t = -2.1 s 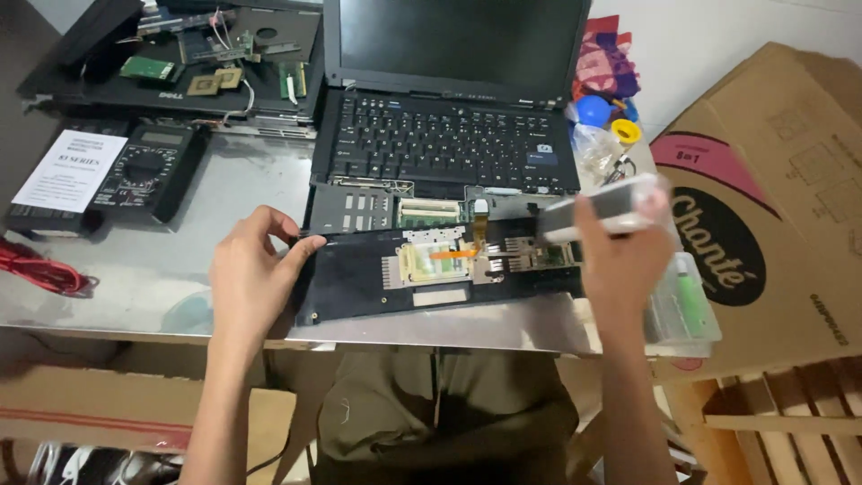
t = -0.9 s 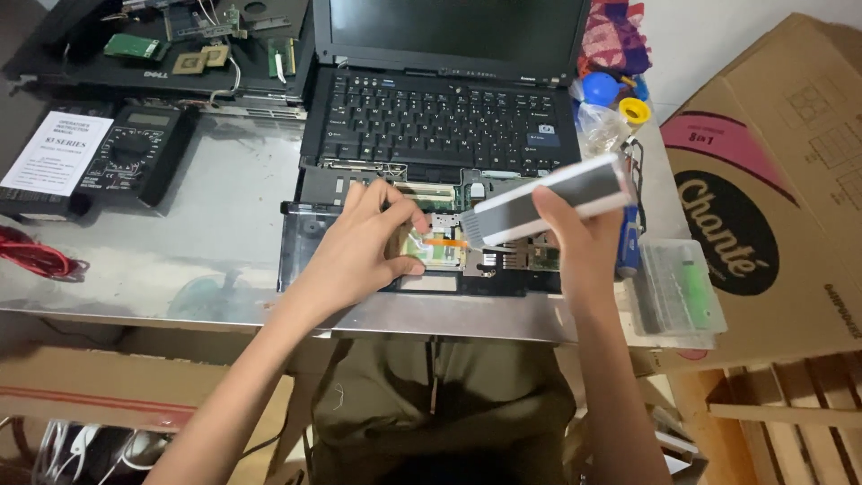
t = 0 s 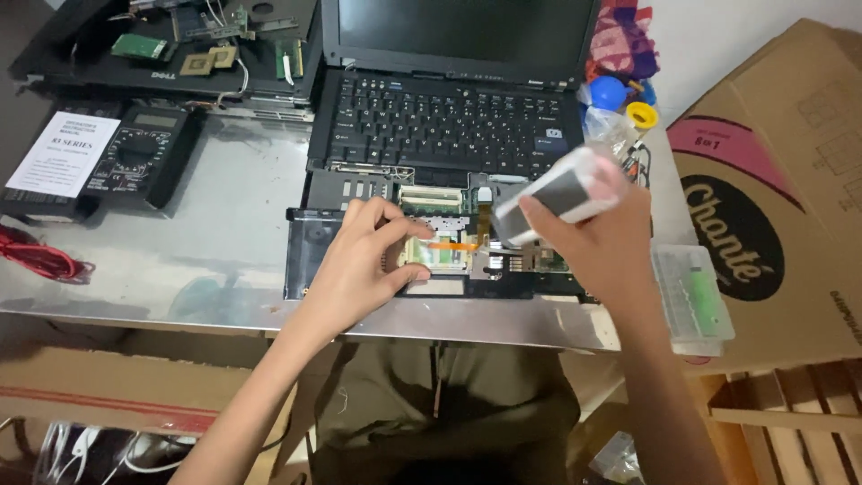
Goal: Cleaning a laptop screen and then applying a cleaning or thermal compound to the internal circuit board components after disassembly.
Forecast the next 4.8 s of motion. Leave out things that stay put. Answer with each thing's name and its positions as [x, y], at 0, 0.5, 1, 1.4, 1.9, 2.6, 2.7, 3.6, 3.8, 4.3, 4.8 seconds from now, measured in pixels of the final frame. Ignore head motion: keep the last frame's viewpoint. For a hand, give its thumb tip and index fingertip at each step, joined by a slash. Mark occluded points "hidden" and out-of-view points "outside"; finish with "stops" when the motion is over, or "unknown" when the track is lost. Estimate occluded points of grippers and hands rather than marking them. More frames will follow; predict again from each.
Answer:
white and pink cleaning brush: [558, 197] [545, 259] [539, 265] [587, 253] [628, 278] [684, 268] [649, 260] [511, 234] [427, 254] [294, 274] [258, 212]
left hand: [428, 277]/[426, 243] [423, 275]/[430, 237] [425, 272]/[438, 246] [426, 272]/[440, 249] [425, 273]/[435, 251] [422, 272]/[433, 250] [421, 271]/[432, 250] [417, 276]/[409, 260] [427, 287]/[415, 203] [300, 257]/[319, 221] [308, 206]/[261, 245]
right hand: [526, 193]/[557, 190] [507, 268]/[530, 258] [507, 273]/[529, 258] [551, 251]/[585, 236] [598, 274]/[630, 263] [638, 246]/[671, 260] [613, 235]/[639, 249] [480, 219]/[506, 218] [390, 243]/[435, 218] [455, 276]/[483, 214] [485, 307]/[510, 214]

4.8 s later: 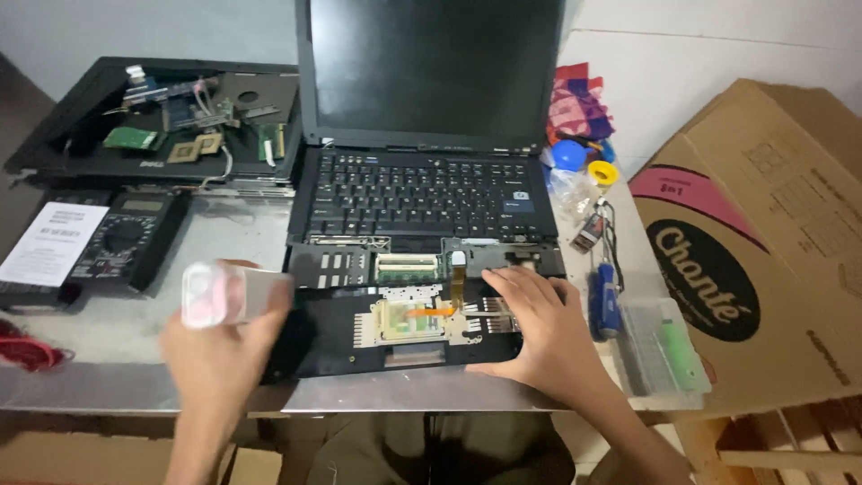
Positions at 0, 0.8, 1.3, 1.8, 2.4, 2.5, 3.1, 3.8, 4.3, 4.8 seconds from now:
white and pink cleaning brush: [236, 294] [178, 254] [155, 269] [179, 259] [336, 219] [332, 212] [341, 201] [296, 202] [251, 212] [240, 228]
black laptop palm rest panel: [426, 327] [413, 316] [415, 299] [412, 311] [421, 321] [419, 322] [422, 316] [419, 321] stops
left hand: [285, 285]/[239, 325] [235, 255]/[202, 288] [224, 249]/[176, 242] [204, 239]/[205, 258] [368, 229]/[335, 234] [367, 226]/[334, 212] [372, 218]/[337, 183] [328, 214]/[319, 210] [288, 220]/[274, 217] [275, 232]/[250, 234]
right hand: [467, 370]/[484, 276] [495, 350]/[486, 294] [508, 316]/[516, 303] [505, 321]/[506, 299] [510, 316]/[512, 296] [513, 310]/[512, 300] [517, 307]/[513, 292] [509, 314]/[511, 295] [508, 329]/[501, 310] [508, 335]/[498, 316]

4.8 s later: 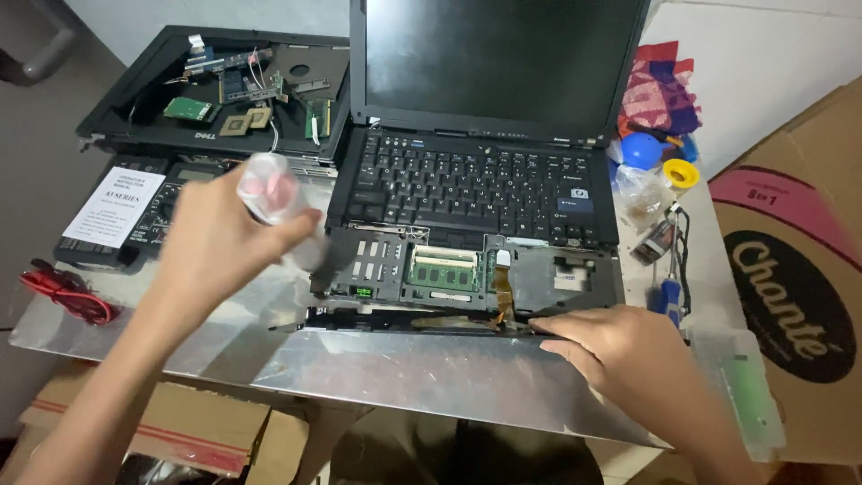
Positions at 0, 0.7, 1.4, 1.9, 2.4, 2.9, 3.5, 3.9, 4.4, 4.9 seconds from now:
white and pink cleaning brush: [280, 209] [298, 249] [277, 266] [318, 282] [323, 277] [223, 239] [263, 193] [267, 217] [260, 205] [243, 210]
left hand: [314, 216]/[290, 215] [328, 263]/[283, 261] [317, 289]/[293, 295] [355, 312]/[344, 273] [359, 302]/[343, 282] [252, 220]/[236, 241] [286, 196]/[269, 196] [297, 221]/[264, 230] [297, 207]/[274, 201] [278, 218]/[248, 224]

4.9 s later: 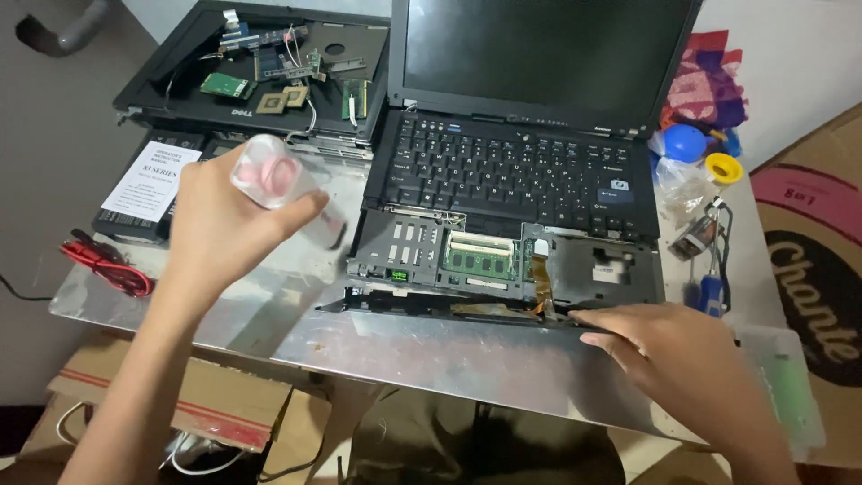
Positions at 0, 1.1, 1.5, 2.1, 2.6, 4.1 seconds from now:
white and pink cleaning brush: [285, 189] [298, 178] [389, 141] [392, 164] [442, 214] [406, 246]
left hand: [319, 198]/[290, 203] [328, 185]/[305, 189] [419, 146]/[398, 119] [415, 176]/[400, 169] [467, 227]/[439, 216] [433, 281]/[427, 260]

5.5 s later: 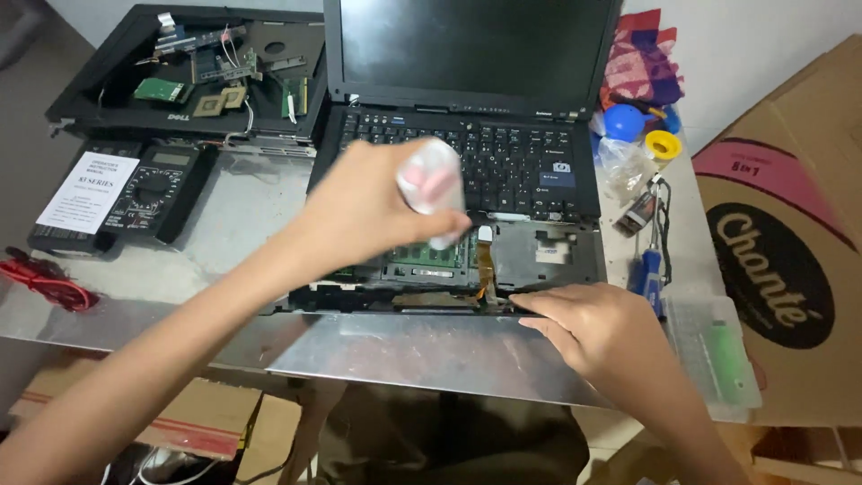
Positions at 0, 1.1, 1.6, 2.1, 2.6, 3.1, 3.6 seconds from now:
white and pink cleaning brush: [434, 189] [429, 209] [456, 211] [414, 176] [389, 185] [483, 187] [495, 186]
left hand: [463, 224]/[449, 197] [439, 243]/[434, 223] [479, 238]/[465, 216] [441, 210]/[425, 191] [394, 222]/[386, 200] [492, 212]/[477, 202] [517, 212]/[497, 199]

